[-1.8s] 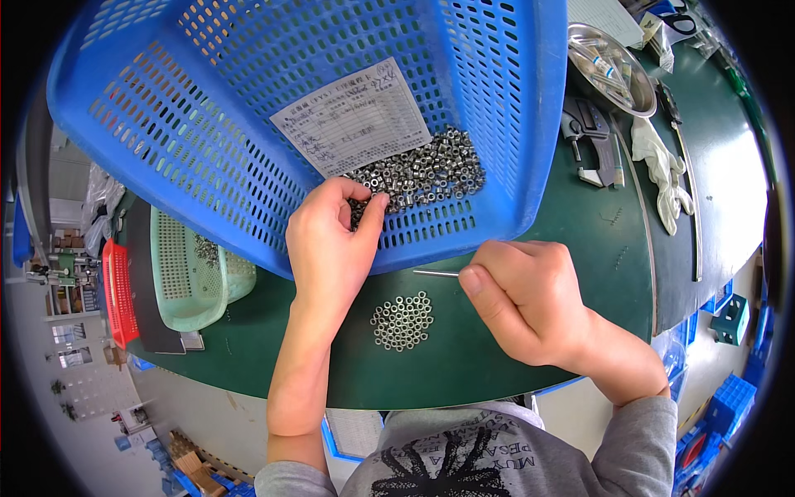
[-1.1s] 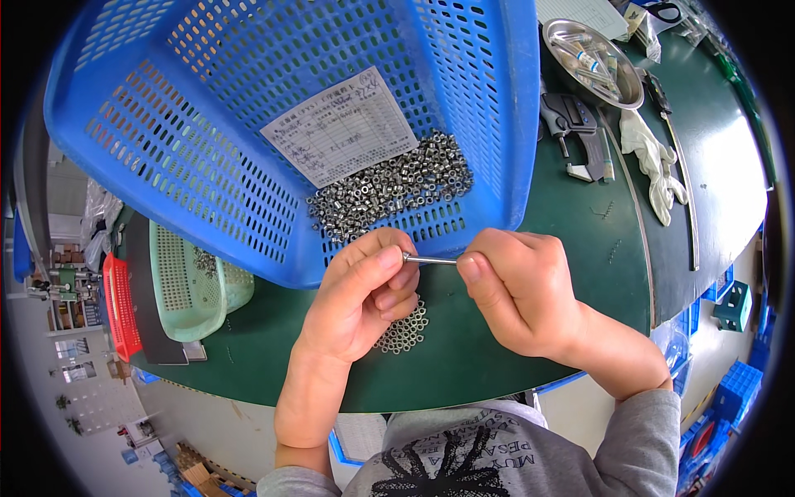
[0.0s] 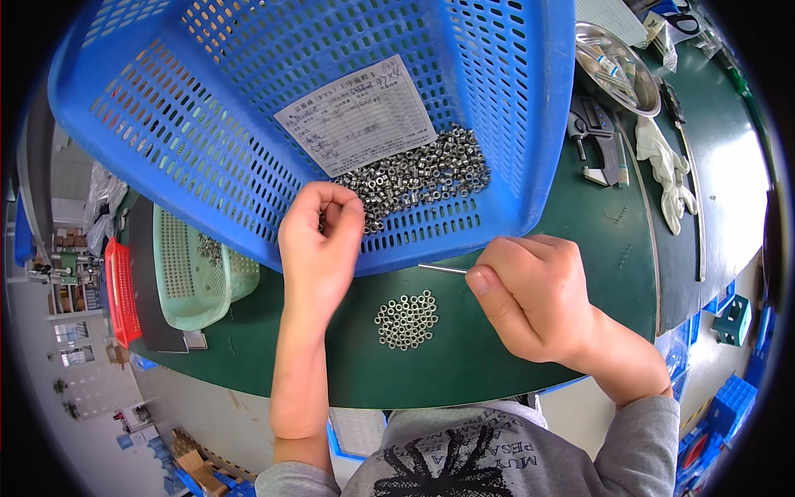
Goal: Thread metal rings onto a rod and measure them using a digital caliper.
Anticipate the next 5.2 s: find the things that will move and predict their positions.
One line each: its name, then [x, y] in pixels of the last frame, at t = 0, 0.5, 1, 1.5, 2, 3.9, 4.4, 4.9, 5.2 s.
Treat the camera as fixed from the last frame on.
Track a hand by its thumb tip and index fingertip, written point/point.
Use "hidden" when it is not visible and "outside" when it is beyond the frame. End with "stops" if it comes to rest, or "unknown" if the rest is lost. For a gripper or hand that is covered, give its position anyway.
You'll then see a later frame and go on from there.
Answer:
thin metal rod: [446, 268] [446, 266] [445, 265] [456, 254] [444, 271] [445, 279] [447, 264] stops
handful of small metal rings: [325, 221] [393, 233] [391, 257] [379, 243] [338, 219] [406, 274] [364, 218] [385, 258] [389, 259]
left hand: [359, 205]/[354, 201] [390, 230]/[389, 225] [417, 268]/[415, 249] [370, 242]/[379, 224] [370, 200]/[362, 206] [431, 283]/[423, 265] [382, 217]/[375, 208] [410, 257]/[414, 243] [410, 265]/[417, 252]
right hand: [469, 278]/[503, 285] [483, 269]/[494, 280] [466, 274]/[503, 281] [483, 262]/[507, 276] [470, 277]/[501, 287] [461, 280]/[490, 290] [474, 270]/[501, 283] stops

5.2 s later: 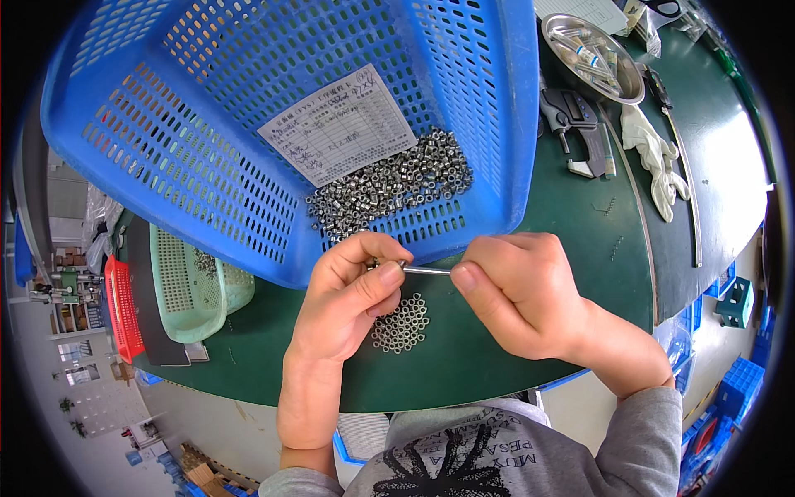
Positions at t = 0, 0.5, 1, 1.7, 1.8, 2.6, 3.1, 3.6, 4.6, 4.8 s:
thin metal rod: [430, 271] [427, 263] [431, 260] [427, 268] [432, 263] [444, 272] [463, 271] [446, 302] [443, 276] [437, 280]
left hand: [395, 269]/[402, 256] [405, 264]/[402, 251] [408, 264]/[406, 252] [390, 262]/[409, 257] [363, 259]/[392, 251] [322, 302]/[320, 278] [412, 291]/[414, 277] [406, 304]/[406, 295] [357, 246]/[356, 229] [360, 237]/[359, 227]
right hand: [456, 274]/[489, 285] [456, 278]/[479, 286] [449, 268]/[471, 291] [450, 274]/[482, 284] [458, 266]/[482, 279] [475, 278]/[487, 285] [477, 279]/[490, 282] [463, 301]/[472, 302] [463, 273]/[481, 288] [457, 279]/[476, 286]

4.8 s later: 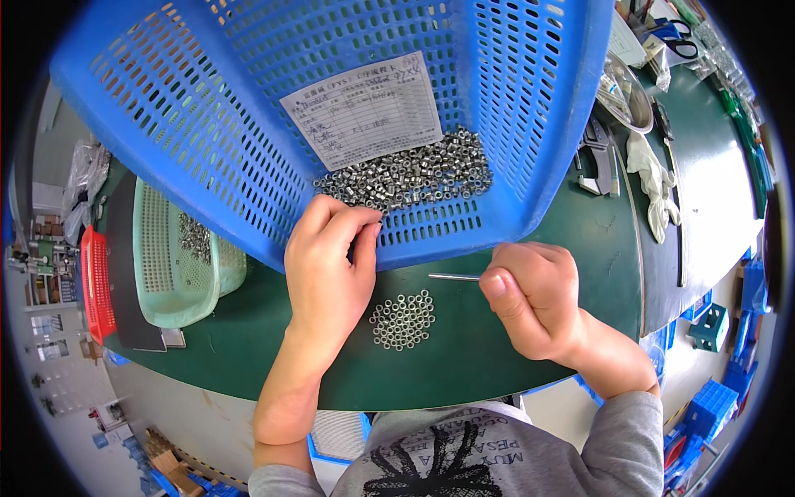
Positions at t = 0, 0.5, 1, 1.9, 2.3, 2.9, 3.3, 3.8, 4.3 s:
thin metal rod: [457, 277] [448, 274] [439, 282] [439, 280] [441, 282] [435, 285] [436, 281] stops
handful of small metal rings: [377, 232] [401, 256] [421, 280] [412, 272] [408, 268] [419, 281] hidden hidden hidden
left hand: [370, 227]/[371, 217] [391, 257]/[388, 244] [413, 289]/[409, 276] [377, 227]/[376, 223] [403, 274]/[400, 258] [414, 293]/[409, 271] [398, 284]/[394, 268] [367, 191]/[365, 187] [361, 206]/[359, 205]
right hand: [480, 277]/[494, 286] [470, 275]/[495, 290] [461, 283]/[492, 292] [475, 281]/[488, 289] [466, 285]/[498, 295] [465, 288]/[493, 295] [461, 288]/[491, 294] [470, 285]/[501, 292] [460, 287]/[501, 294]

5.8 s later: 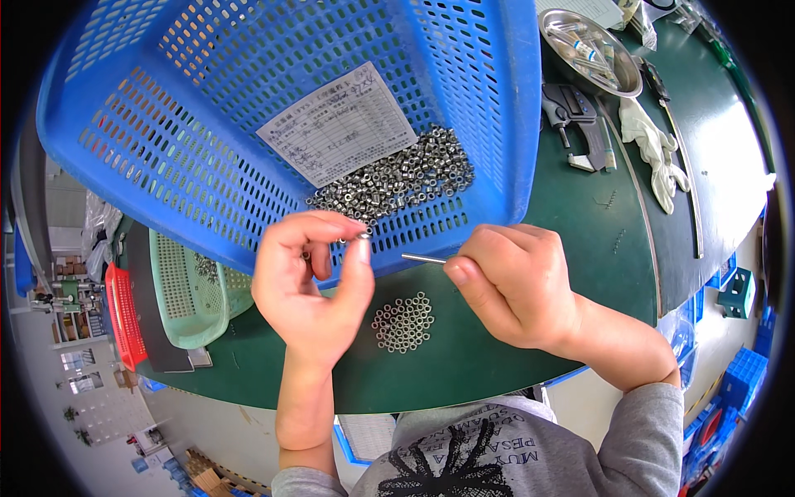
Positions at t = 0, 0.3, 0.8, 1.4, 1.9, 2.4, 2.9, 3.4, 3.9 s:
thin metal rod: [426, 258] [425, 259] [436, 255] [449, 251] [441, 234] [440, 269] [423, 287] [429, 281] [421, 282]
handful of small metal rings: [363, 235] [345, 240] [386, 266] [373, 278] [387, 254] [378, 271] [389, 289] hidden hidden
left hand: [361, 237]/[337, 222] [369, 245]/[349, 224] [399, 269]/[390, 255] [406, 273]/[399, 255] [377, 259]/[385, 241] [399, 277]/[399, 255] [423, 288]/[421, 267] [355, 202]/[357, 193] [372, 200]/[375, 190]
right hand: [446, 267]/[484, 274] [447, 267]/[484, 275] [468, 260]/[457, 245] [455, 273]/[459, 266] [485, 260]/[467, 246] [487, 273]/[478, 269] [469, 277]/[463, 273] [480, 276]/[468, 278] [475, 282]/[461, 281]

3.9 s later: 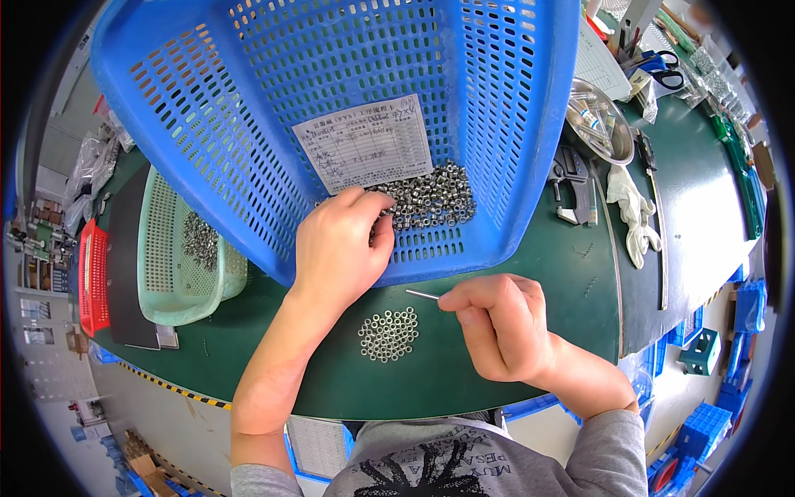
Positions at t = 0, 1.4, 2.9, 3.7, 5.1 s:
thin metal rod: [424, 294] [439, 287] [437, 292] [435, 308] [460, 304]
handful of small metal rings: hidden [372, 285] [370, 292] [384, 300] hidden
left hand: [381, 216]/[386, 208] [409, 291]/[413, 271] [413, 299]/[411, 285] [424, 307]/[422, 298] [323, 348]/[323, 323]
right hand: [469, 302]/[461, 297] [479, 291]/[478, 286] [467, 293]/[467, 286] [453, 307]/[473, 315] [619, 217]/[627, 206]

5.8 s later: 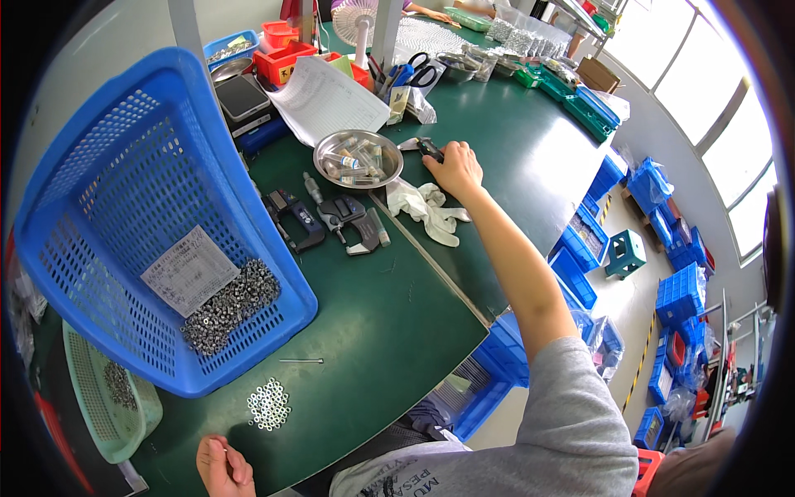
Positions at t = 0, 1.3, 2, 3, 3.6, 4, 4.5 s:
digital caliper: [432, 152] [277, 349] [277, 335] [267, 341] [270, 336] [282, 293] [484, 144]
left hand: [214, 442]/[221, 433] [222, 377]/[232, 370] [227, 389]/[247, 386] [238, 391]/[237, 383] [235, 395]/[237, 380] [229, 393]/[230, 390] [123, 435]/[125, 410]
right hand: [427, 162]/[451, 155] [310, 353]/[318, 311] [301, 344]/[310, 310] [299, 341]/[298, 311] [300, 344]/[309, 314] [315, 308]/[332, 276] [492, 169]/[498, 168]

